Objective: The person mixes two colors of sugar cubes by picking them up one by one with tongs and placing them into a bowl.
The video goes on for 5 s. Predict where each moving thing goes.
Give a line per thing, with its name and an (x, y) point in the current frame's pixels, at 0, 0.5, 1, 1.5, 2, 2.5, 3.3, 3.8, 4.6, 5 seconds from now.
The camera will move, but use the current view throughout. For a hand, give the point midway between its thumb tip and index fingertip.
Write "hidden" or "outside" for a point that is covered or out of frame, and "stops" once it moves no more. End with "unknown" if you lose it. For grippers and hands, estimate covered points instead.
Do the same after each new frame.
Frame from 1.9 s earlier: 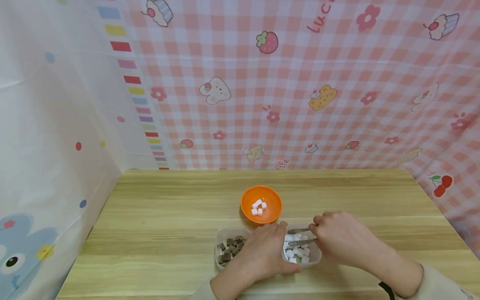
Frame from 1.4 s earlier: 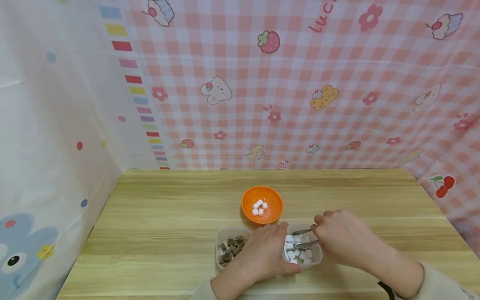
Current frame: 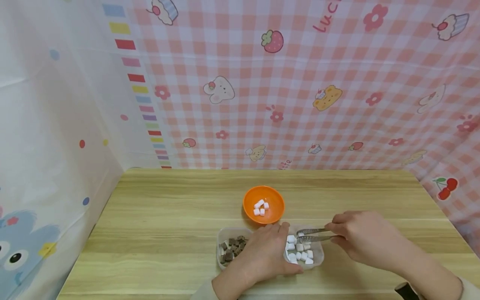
metal tongs: (326, 234) (318, 206) (306, 205) (328, 213) (332, 230) (321, 234) (313, 235) (328, 230) (309, 208) (307, 206)
white sugar cube: (301, 235) (290, 204) (266, 211) stops
white sugar cube: (291, 239) (291, 239) (291, 239) (291, 239) (291, 239) (291, 239) (291, 238) (298, 230) (278, 206) (263, 216)
right hand: (325, 232) (315, 207) (303, 204) (323, 213) (325, 229) (323, 233) (318, 234) (326, 230) (308, 208) (304, 207)

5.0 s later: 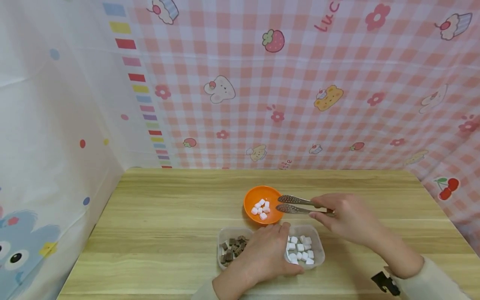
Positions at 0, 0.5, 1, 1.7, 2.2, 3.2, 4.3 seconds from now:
metal tongs: (307, 207) (328, 213) (336, 229) (319, 239) (315, 242) (330, 222) (320, 208)
white sugar cube: (292, 247) (292, 247) (292, 247) (292, 247) (291, 246) (293, 221) (271, 215)
right hand: (305, 207) (323, 212) (328, 227) (322, 239) (320, 240) (327, 222) (316, 208)

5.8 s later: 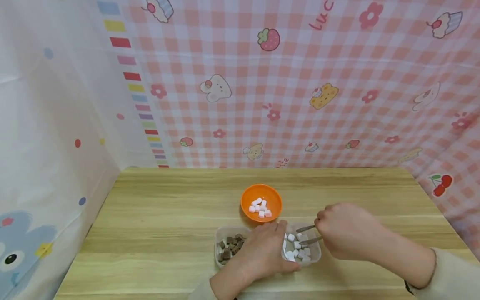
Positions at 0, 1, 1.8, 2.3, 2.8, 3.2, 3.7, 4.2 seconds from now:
metal tongs: (317, 232) (319, 230) (313, 208) (292, 207) (315, 204) (333, 213) (329, 230) (315, 235)
white sugar cube: (299, 236) (301, 235) (283, 207) (263, 205) hidden hidden hidden hidden
right hand: (326, 230) (324, 228) (311, 208) (292, 204) (314, 205) (330, 214) (326, 229) (315, 232)

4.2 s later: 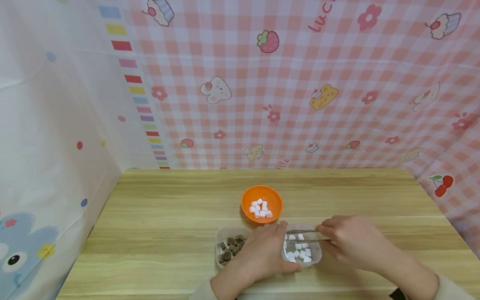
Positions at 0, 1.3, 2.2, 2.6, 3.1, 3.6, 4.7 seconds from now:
metal tongs: (315, 236) (328, 224) (300, 202) (311, 203) (330, 217) (322, 231) (310, 239)
white sugar cube: (301, 237) (295, 221) (270, 208) stops
right hand: (316, 233) (325, 223) (300, 202) (308, 204) (326, 217) (320, 229) (314, 240)

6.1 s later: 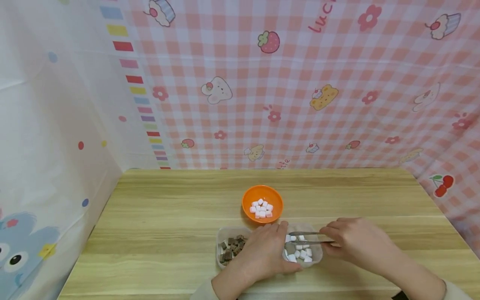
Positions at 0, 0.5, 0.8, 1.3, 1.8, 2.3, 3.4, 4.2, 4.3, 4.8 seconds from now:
metal tongs: (316, 238) (334, 231) (326, 216) (299, 204) (305, 205) (324, 209) (318, 232) (307, 236) (307, 237) (317, 232)
white sugar cube: (293, 238) (298, 226) (290, 209) (269, 199) (263, 207) hidden hidden hidden hidden hidden
right hand: (317, 237) (335, 231) (323, 217) (299, 204) (305, 206) (322, 209) (320, 232) (317, 233) stops

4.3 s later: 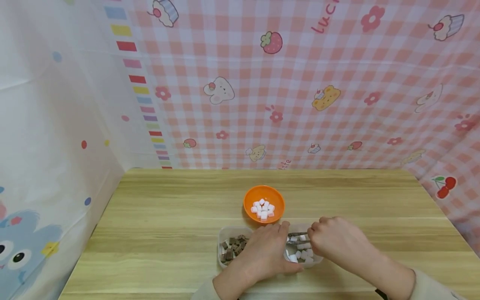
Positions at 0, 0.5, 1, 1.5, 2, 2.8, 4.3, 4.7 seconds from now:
metal tongs: (308, 238) (318, 233) (311, 212) (295, 203) (309, 205) (329, 226) (309, 238) (309, 238)
white sugar cube: (294, 238) (292, 236) (283, 208) hidden hidden hidden hidden hidden
right hand: (318, 234) (318, 231) (311, 211) (296, 203) (307, 205) (328, 224) (313, 238) (314, 238)

